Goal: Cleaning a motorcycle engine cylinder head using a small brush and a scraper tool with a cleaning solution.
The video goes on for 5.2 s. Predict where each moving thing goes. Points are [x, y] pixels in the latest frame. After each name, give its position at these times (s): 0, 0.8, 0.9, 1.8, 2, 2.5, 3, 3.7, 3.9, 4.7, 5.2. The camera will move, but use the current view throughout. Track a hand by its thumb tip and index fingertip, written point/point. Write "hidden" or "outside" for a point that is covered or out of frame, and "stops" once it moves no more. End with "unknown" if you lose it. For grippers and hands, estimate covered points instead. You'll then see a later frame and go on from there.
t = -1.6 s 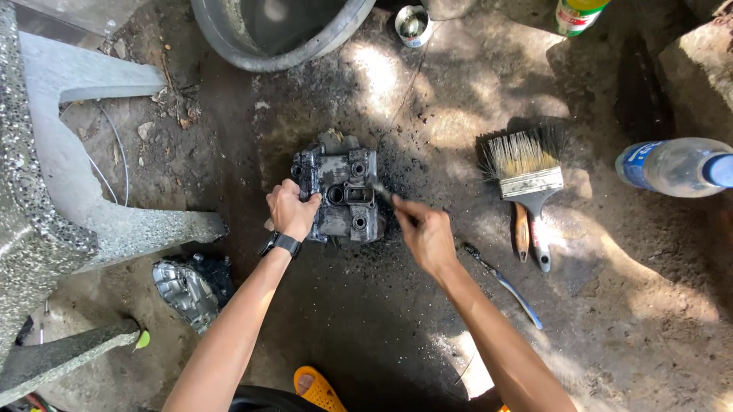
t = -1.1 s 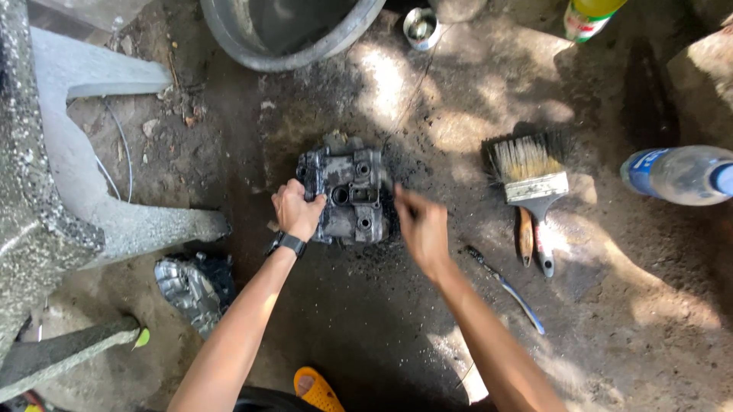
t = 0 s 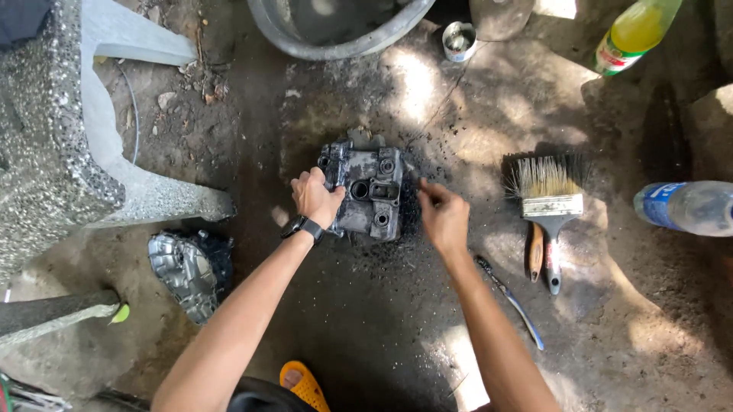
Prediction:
grimy metal engine cylinder head: [363, 191] [372, 193] stops
thin metal scraper tool: [419, 185] [391, 198] [395, 187] [396, 189] [407, 196] [411, 188] [417, 180] [414, 175] [421, 185] [409, 200] [403, 203]
left hand: [340, 189]/[323, 181] [354, 188]/[335, 178] [353, 190]/[336, 179] [356, 185]/[338, 176] [356, 185]/[339, 174] stops
right hand: [423, 192]/[425, 182] [395, 212]/[392, 194] [398, 194]/[397, 182] [404, 202]/[397, 184] [413, 205]/[412, 193] [417, 198]/[419, 188] [422, 194]/[424, 183] [422, 185]/[422, 176] [428, 193]/[428, 184] [415, 212]/[410, 198] [411, 217]/[407, 202]

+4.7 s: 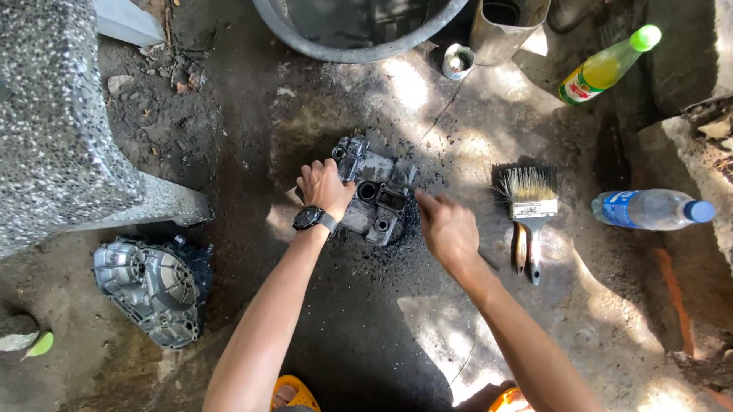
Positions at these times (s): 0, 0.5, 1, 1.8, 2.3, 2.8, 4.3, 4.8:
thin metal scraper tool: [416, 195] [412, 197] [410, 193] [389, 213] [385, 212] [436, 227] [419, 226] [424, 211]
left hand: [348, 184]/[332, 170] [347, 182]/[331, 167] [348, 183]/[333, 168] [349, 182]/[333, 168] [349, 181]/[335, 167] [344, 177]/[333, 168] [350, 167]/[351, 145] [347, 169]/[349, 146]
right hand: [423, 206]/[415, 193] [421, 210]/[414, 196] [418, 202]/[408, 190] [406, 233]/[389, 207] [412, 230]/[385, 207] [443, 244]/[441, 227] [425, 247]/[420, 235] [428, 228]/[427, 216]

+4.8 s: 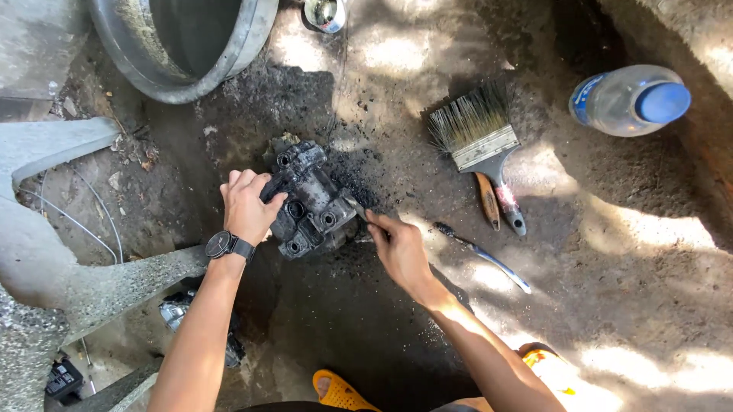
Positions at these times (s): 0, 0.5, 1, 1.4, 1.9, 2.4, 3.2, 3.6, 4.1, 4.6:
grimy metal engine cylinder head: [308, 199] [306, 201] [303, 205] [303, 205] [295, 210] [295, 211] [296, 212] [295, 210] stops
thin metal scraper tool: [361, 211] [368, 225] [380, 224] [356, 220] [381, 237] [348, 213] [349, 219] [354, 230] [353, 225] [360, 212]
left hand: [283, 197]/[271, 178] [281, 199]/[269, 181] [280, 198]/[266, 179] [277, 200]/[264, 179] [269, 204]/[254, 189] [272, 209]/[253, 203] [271, 208]/[253, 203] stops
right hand: [370, 227]/[368, 212] [381, 241]/[373, 231] [385, 239]/[388, 224] [368, 236]/[360, 224] [387, 248]/[387, 231] [355, 231]/[350, 223] [354, 237]/[350, 221] [360, 249]/[358, 234] [360, 245]/[357, 231] [366, 228]/[368, 213]

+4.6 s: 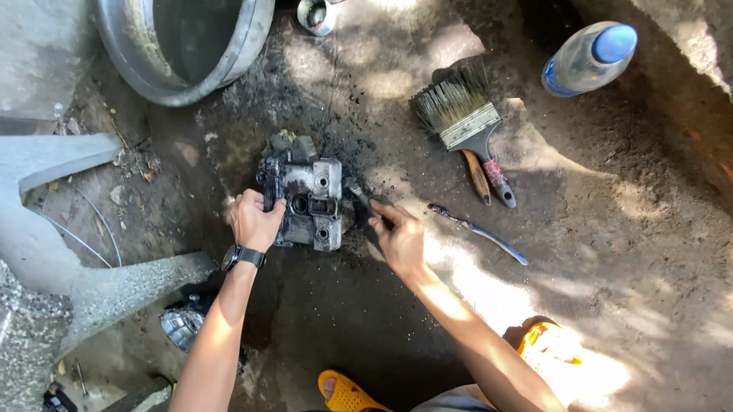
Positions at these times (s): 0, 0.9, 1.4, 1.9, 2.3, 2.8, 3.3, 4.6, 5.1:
grimy metal engine cylinder head: [304, 203] [300, 195] [300, 194] [301, 197] [299, 196] [297, 196] [299, 195] [303, 182] [300, 182]
thin metal scraper tool: [366, 201] [357, 217] [357, 206] [362, 207] [365, 210] [358, 220] [361, 233] [374, 216] [364, 202]
right hand: [373, 217]/[374, 203] [364, 232]/[363, 220] [371, 216]/[360, 208] [381, 217]/[366, 212] [382, 221]/[371, 213] [367, 230]/[362, 220] [367, 250]/[366, 238] [384, 235]/[380, 222] [370, 213]/[365, 204]

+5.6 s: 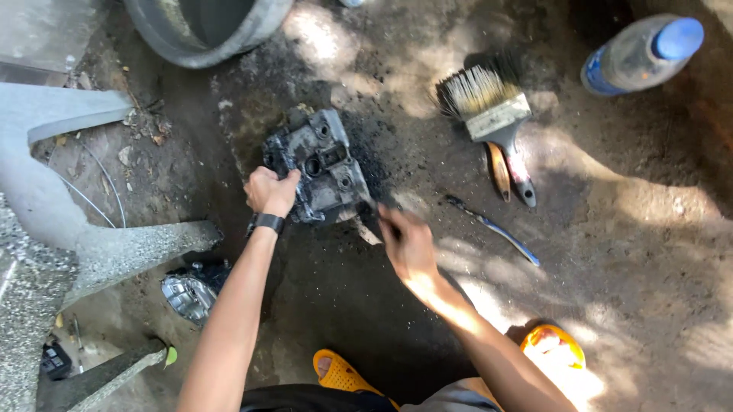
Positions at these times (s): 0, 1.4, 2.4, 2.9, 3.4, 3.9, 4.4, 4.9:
grimy metal engine cylinder head: [316, 167] [324, 173] [328, 177] [317, 158] stops
thin metal scraper tool: [374, 207] [348, 206] [380, 199] [385, 194] [368, 211] [372, 206] [369, 205] [379, 199]
left hand: [295, 173]/[275, 177] [307, 176]/[287, 175] [301, 171]/[285, 160] [294, 157]/[276, 152] stops
right hand: [382, 224]/[379, 209] [363, 227]/[352, 206] [387, 217]/[385, 203] [392, 212]/[387, 203] [368, 227]/[367, 214] [378, 220]/[376, 208] [376, 222]/[374, 209] [384, 217]/[383, 206]

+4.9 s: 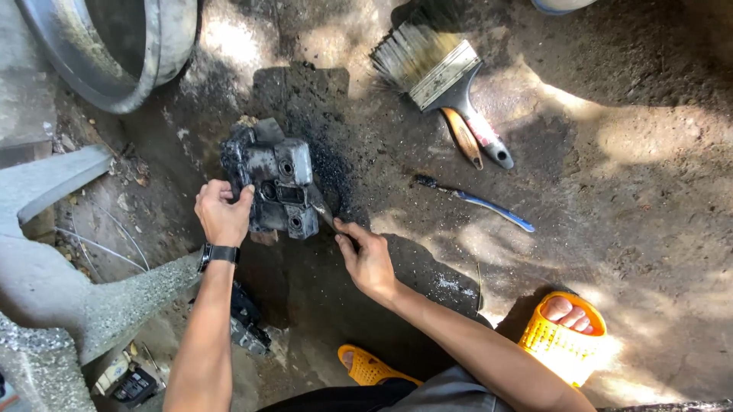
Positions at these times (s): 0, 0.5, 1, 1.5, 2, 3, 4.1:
grimy metal engine cylinder head: [271, 184] [278, 188] [275, 203] [274, 202] [280, 199] [286, 202] [292, 200]
thin metal scraper tool: [331, 220] [330, 216] [372, 233] [314, 197] [316, 187] [325, 203] [328, 213]
left hand: [250, 188]/[231, 192] [257, 191]/[237, 193] [250, 204]/[232, 190] [247, 199]/[233, 182] [256, 198]/[244, 181] [263, 198]/[251, 184] [270, 195]/[258, 181]
right hand: [340, 237]/[337, 225] [340, 229]/[338, 216] [381, 247]/[381, 233] [327, 207]/[328, 202] [326, 193]/[323, 184] [340, 214]/[336, 203] [333, 217]/[331, 208]

